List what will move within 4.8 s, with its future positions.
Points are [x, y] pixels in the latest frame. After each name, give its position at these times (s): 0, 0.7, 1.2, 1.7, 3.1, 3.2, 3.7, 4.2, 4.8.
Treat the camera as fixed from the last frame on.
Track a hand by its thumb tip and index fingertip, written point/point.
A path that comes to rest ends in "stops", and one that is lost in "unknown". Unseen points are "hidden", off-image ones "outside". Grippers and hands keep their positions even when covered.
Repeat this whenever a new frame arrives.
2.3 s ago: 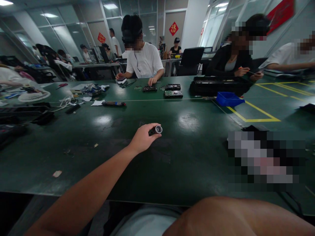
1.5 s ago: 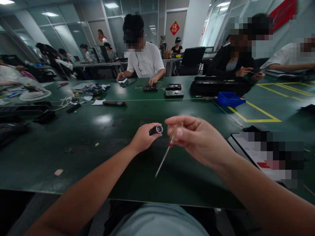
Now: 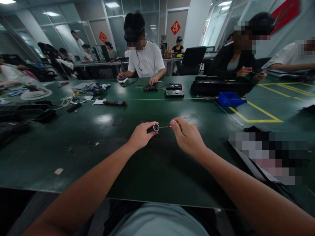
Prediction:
small screwdriver with red and clear handle: [170, 127] [171, 125] [175, 123] [175, 123] [173, 124] stops
right hand: [172, 122]/[170, 126] [175, 122]/[173, 119] [180, 114]/[177, 122] [180, 117]/[177, 120] [176, 119]/[175, 122] stops

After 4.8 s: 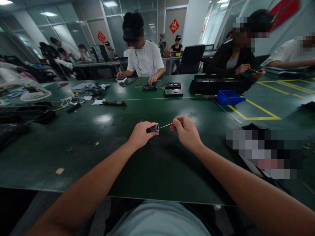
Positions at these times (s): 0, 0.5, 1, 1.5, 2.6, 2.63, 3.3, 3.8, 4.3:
black cylindrical housing with silver rim: [153, 129] [152, 129] [153, 130] [149, 121] [144, 120] [140, 118] [64, 124] [43, 134] [20, 145]
small screwdriver with red and clear handle: [171, 125] [174, 124] [174, 124] [176, 121] [176, 121] [176, 121] [175, 122] stops
left hand: [157, 133]/[158, 125] [157, 133]/[158, 125] [156, 134]/[158, 126] [153, 124]/[152, 117] [152, 121]/[151, 123] [148, 119]/[148, 120] [67, 118]/[70, 117] unknown
right hand: [174, 120]/[173, 122] [178, 118]/[176, 121] [178, 119]/[176, 121] [180, 117]/[178, 119] [181, 117]/[179, 119] [181, 117]/[179, 119] [179, 117]/[177, 120] stops

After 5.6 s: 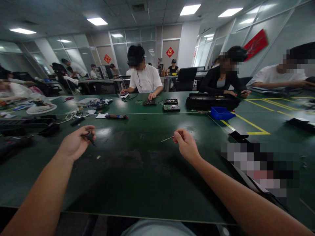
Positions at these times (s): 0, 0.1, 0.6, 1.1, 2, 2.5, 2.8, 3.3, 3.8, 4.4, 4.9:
black cylindrical housing with silver rim: [89, 136] [106, 135] [157, 141] [157, 144] [157, 144] [156, 144] stops
left hand: [90, 134]/[93, 128] [108, 133]/[112, 127] [159, 148]/[162, 138] [160, 148]/[163, 140] [162, 149]/[163, 140] [161, 148]/[163, 140] [161, 147]/[162, 139] stops

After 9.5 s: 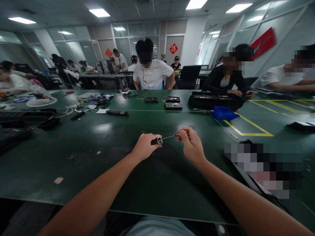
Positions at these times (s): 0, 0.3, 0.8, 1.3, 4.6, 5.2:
black cylindrical housing with silver rim: [157, 141] [157, 140] [158, 137] hidden [38, 146] [36, 148]
small screwdriver with red and clear handle: [176, 135] [176, 136] [181, 131] [182, 130] [178, 134] [177, 135]
small round metal insert: [161, 142] [168, 147] [168, 147] hidden hidden hidden
left hand: [161, 146]/[162, 138] [161, 145]/[162, 138] [166, 140]/[163, 138] [170, 149]/[169, 146] [43, 142]/[45, 136] [41, 145]/[43, 139]
right hand: [182, 131]/[178, 133] [180, 130]/[178, 135] [190, 128]/[186, 128] [191, 128]/[186, 128] [182, 130]/[179, 131] [181, 130]/[179, 132]

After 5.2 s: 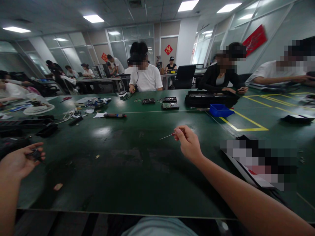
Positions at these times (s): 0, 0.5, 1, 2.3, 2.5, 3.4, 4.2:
black cylindrical housing with silver rim: [34, 155] [34, 154] [40, 151] [157, 142] stops
left hand: [39, 153]/[41, 146] [43, 152]/[42, 147] [45, 147]/[45, 142] [161, 146]/[163, 138] stops

